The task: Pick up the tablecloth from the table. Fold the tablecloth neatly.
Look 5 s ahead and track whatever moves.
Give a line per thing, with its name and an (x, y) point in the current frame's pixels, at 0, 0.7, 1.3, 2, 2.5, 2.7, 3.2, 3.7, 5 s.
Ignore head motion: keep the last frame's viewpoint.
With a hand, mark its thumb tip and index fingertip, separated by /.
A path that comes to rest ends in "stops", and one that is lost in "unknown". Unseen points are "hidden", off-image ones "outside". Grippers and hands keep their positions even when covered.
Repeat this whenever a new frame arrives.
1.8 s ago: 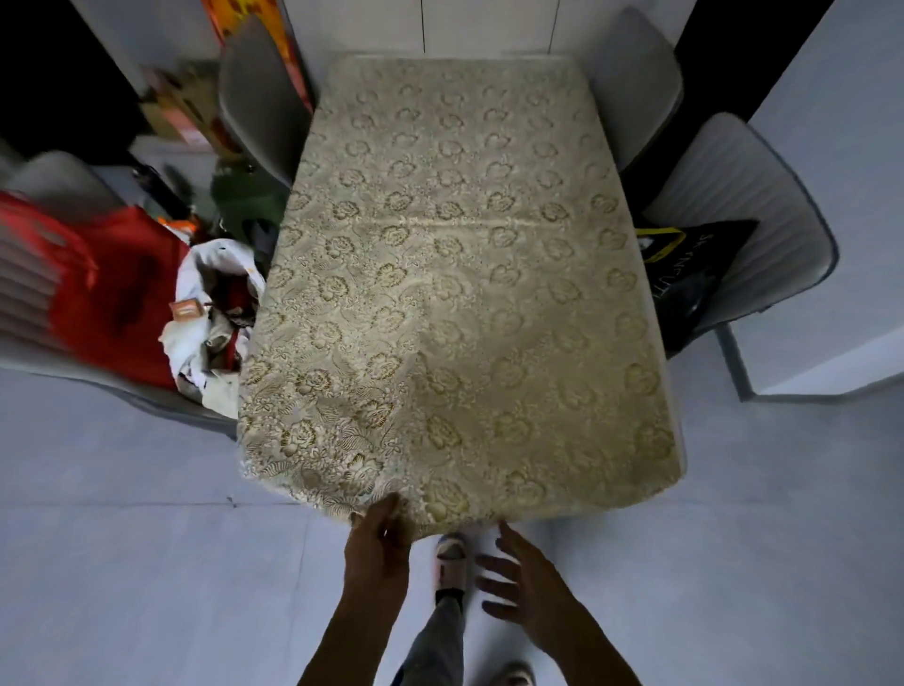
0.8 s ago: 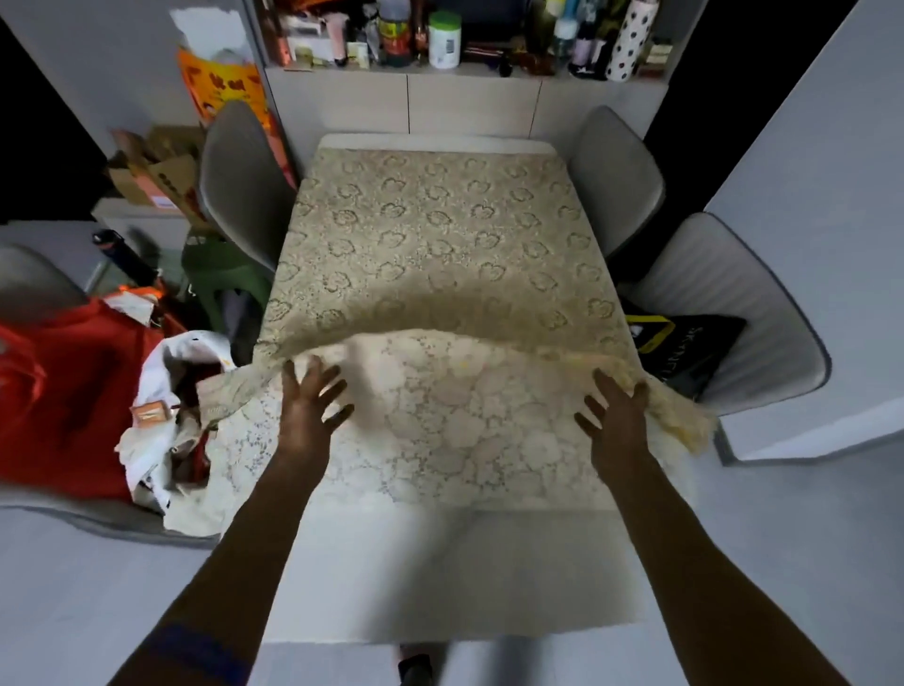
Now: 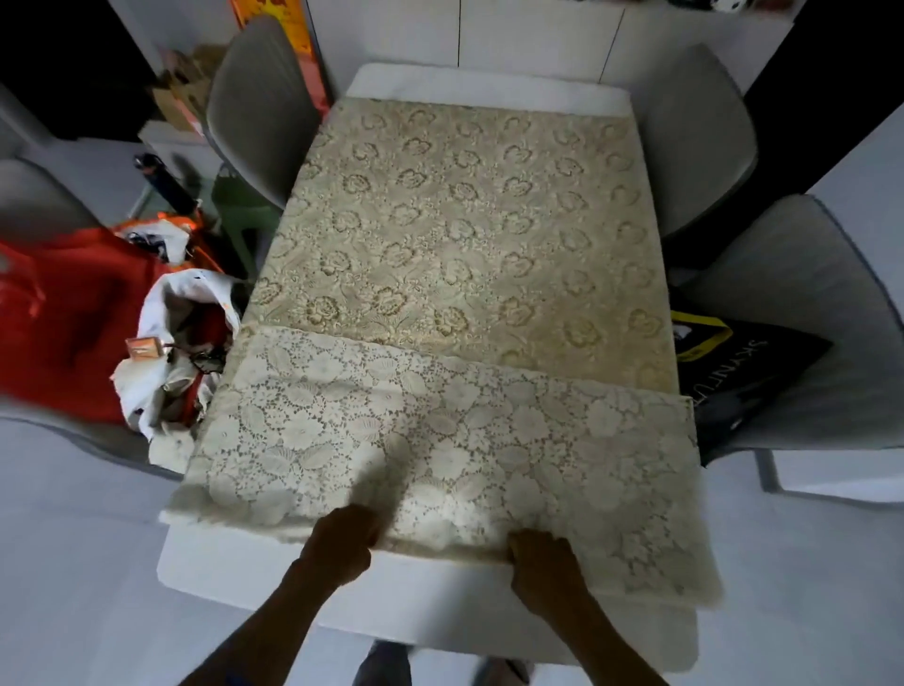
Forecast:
gold and cream lace tablecloth: (452, 339) (449, 347) (437, 318) (445, 310) (479, 401) (497, 456) (454, 497) outside hidden
left hand: (356, 540)/(371, 539) (379, 425)/(394, 393) (344, 331)/(347, 321) (337, 513)/(353, 469) (371, 606)/(371, 590) (380, 669)/(384, 664) (317, 681)/(349, 636) outside outside
right hand: (524, 583)/(515, 579) (516, 456)/(519, 402) (544, 360)/(545, 334) (477, 516)/(475, 465) (510, 617)/(515, 578) outside outside outside unknown

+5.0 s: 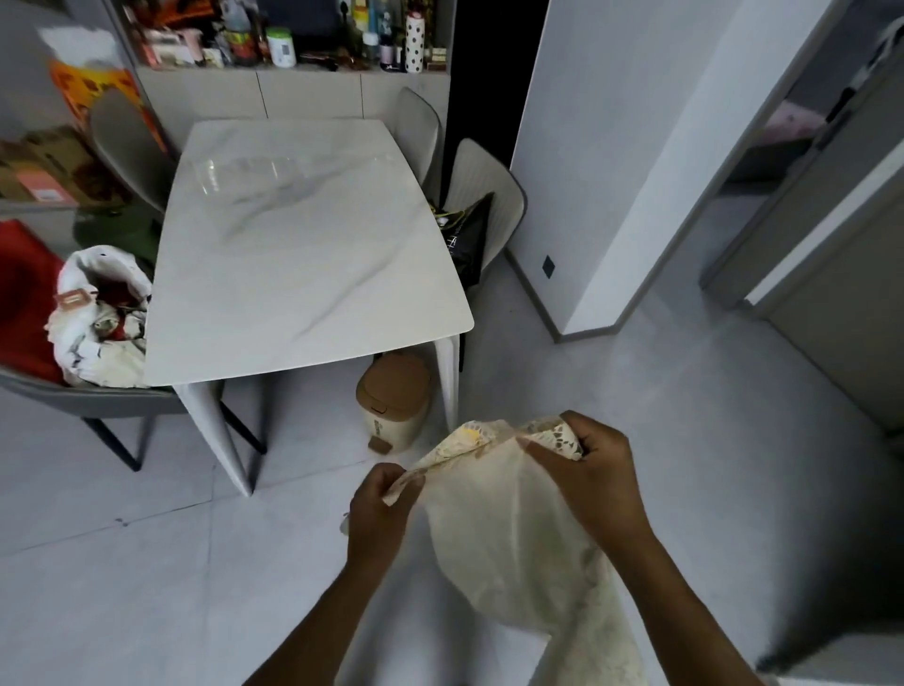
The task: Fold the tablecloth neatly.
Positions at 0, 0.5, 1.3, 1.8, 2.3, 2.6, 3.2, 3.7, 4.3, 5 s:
gold and cream lace tablecloth: (516, 537) (529, 494) (462, 544) (361, 519) (388, 490) (448, 457) (511, 483) (428, 506) (417, 480) (390, 490)
left hand: (418, 482)/(413, 480) (430, 510)/(425, 516) (449, 483)/(442, 487) (352, 372)/(357, 367) (410, 538)/(383, 487) (413, 492)/(400, 498) (377, 465)/(369, 471) (465, 420)/(450, 418) (333, 467)/(330, 475) (338, 435)/(339, 432)
right hand: (517, 442)/(534, 448) (655, 398)/(635, 407) (517, 515)/(524, 459) (417, 533)/(418, 535) (379, 388)/(423, 428) (479, 343)/(476, 345) (615, 359)/(611, 363) (449, 453)/(455, 429) (510, 426)/(491, 407) (438, 453)/(425, 438)

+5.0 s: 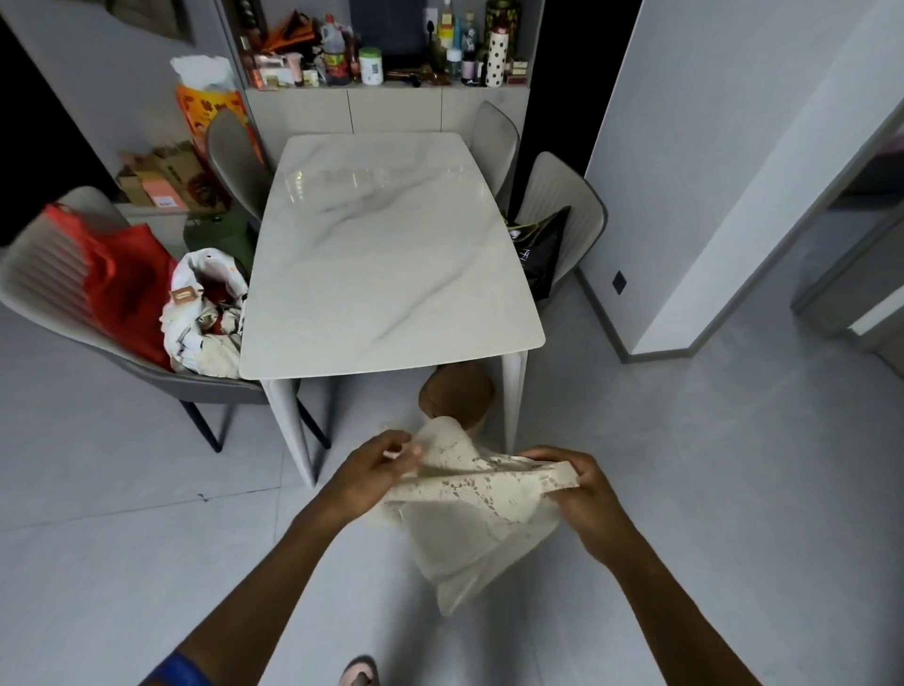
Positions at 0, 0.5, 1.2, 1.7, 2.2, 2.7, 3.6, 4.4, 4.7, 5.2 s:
gold and cream lace tablecloth: (473, 509) (515, 542) (502, 537) (459, 522) (506, 564) (555, 505) (607, 512) (564, 501) (571, 505) (538, 541)
left hand: (424, 447)/(422, 443) (465, 466)/(471, 460) (493, 475)/(512, 488) (504, 481)/(500, 447) (472, 543)/(472, 533) (512, 593)/(510, 595) (534, 488)/(536, 503) (561, 510)/(543, 485) (551, 494)/(548, 481) (493, 475)/(503, 468)
right hand: (524, 477)/(514, 461) (605, 495)/(585, 489) (501, 498)/(491, 453) (503, 459)/(492, 454) (562, 449)/(551, 441) (631, 414)/(622, 407) (715, 401)/(687, 390) (590, 415)/(597, 422) (603, 423)/(619, 436) (635, 495)/(645, 466)

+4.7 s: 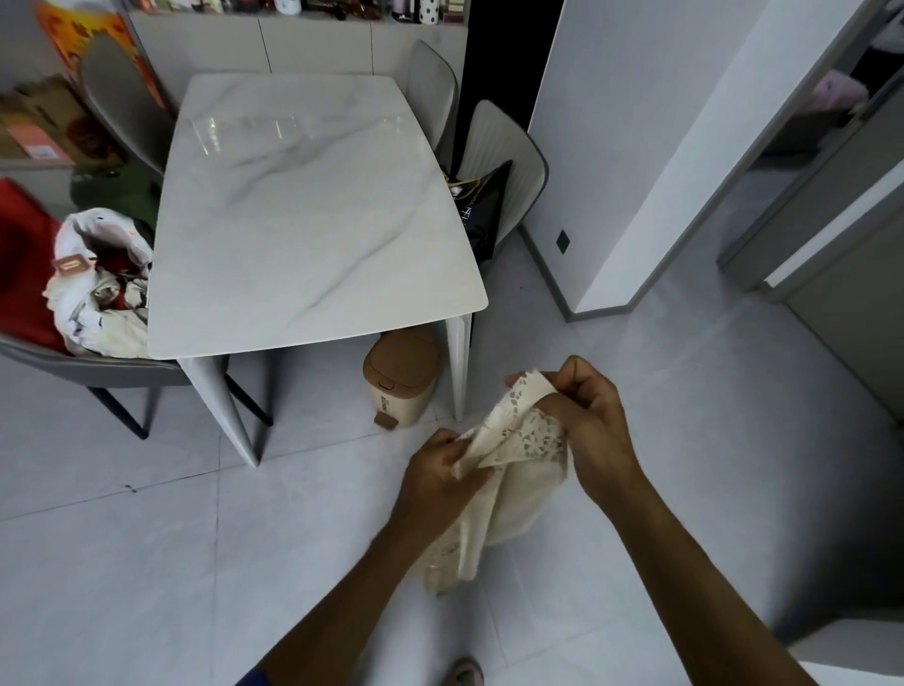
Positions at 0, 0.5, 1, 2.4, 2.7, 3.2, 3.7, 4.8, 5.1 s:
gold and cream lace tablecloth: (506, 474) (473, 512) (456, 482) (414, 520) (444, 491) (506, 476) (411, 515) (393, 478) (374, 436)
left hand: (487, 463)/(485, 450) (429, 448)/(439, 440) (407, 441)/(407, 436) (410, 446)/(403, 419) (372, 507)/(359, 516) (346, 516)/(324, 533) (443, 462)/(449, 450) (338, 402)/(340, 412) (306, 304)/(313, 309)
right hand: (536, 389)/(551, 402) (568, 459)/(577, 429) (566, 425)/(579, 422) (436, 436)/(437, 426) (461, 409)/(449, 396) (543, 400)/(536, 401) (419, 466)/(427, 454) (449, 432)/(447, 435) (480, 421)/(477, 421)

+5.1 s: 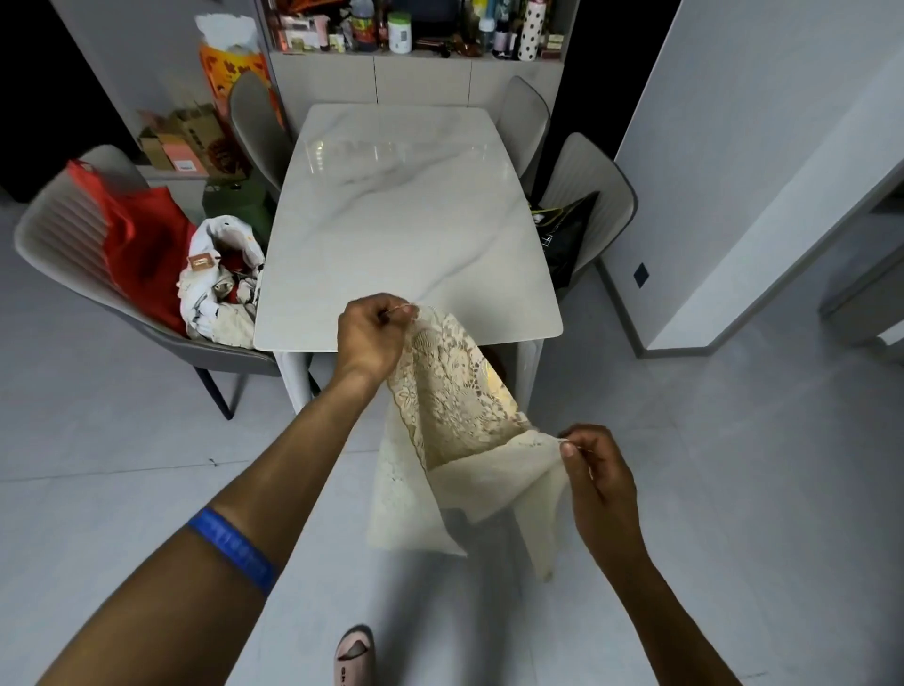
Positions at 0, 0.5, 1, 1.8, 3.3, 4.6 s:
gold and cream lace tablecloth: (459, 446) (478, 495) (499, 527) (457, 430) (439, 366) (438, 382)
left hand: (411, 316)/(417, 321) (515, 408)/(520, 418) (486, 416)/(493, 416) (447, 372)/(456, 374) (353, 163)/(351, 158) (340, 243)/(346, 213)
right hand: (563, 446)/(559, 445) (521, 414)/(518, 417) (529, 445)/(516, 459) (521, 444)/(532, 454) (560, 554)/(568, 531) (515, 364)/(519, 372)

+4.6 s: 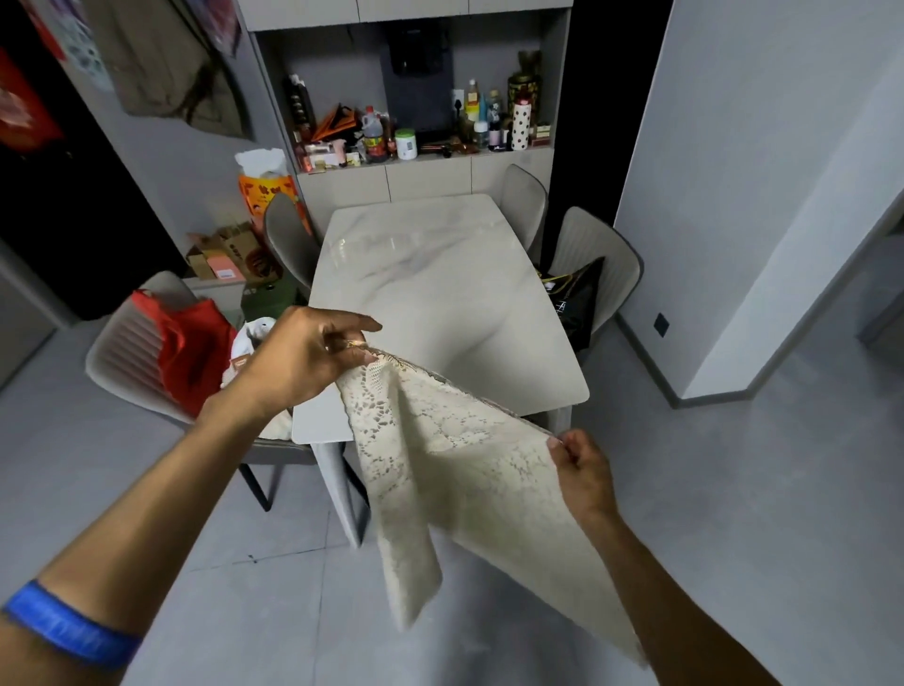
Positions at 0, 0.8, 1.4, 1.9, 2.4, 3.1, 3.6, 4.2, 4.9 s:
gold and cream lace tablecloth: (473, 474) (548, 529) (560, 521) (551, 502) (576, 550) (516, 531) (460, 482) (458, 454) (477, 441)
left hand: (375, 359)/(377, 332) (375, 490)/(394, 499) (535, 599)/(501, 516) (611, 548)/(522, 498) (467, 541)/(478, 518) (453, 458)/(446, 449) (400, 412)/(400, 409) (342, 377)/(340, 368) (323, 372)/(345, 373)
right hand: (546, 444)/(551, 452) (612, 430)/(602, 432) (653, 419)/(630, 410) (596, 454)/(573, 433) (673, 460)/(646, 456) (678, 445)/(675, 445) (607, 438)/(608, 429) (592, 375)/(606, 339) (599, 336)/(591, 325)

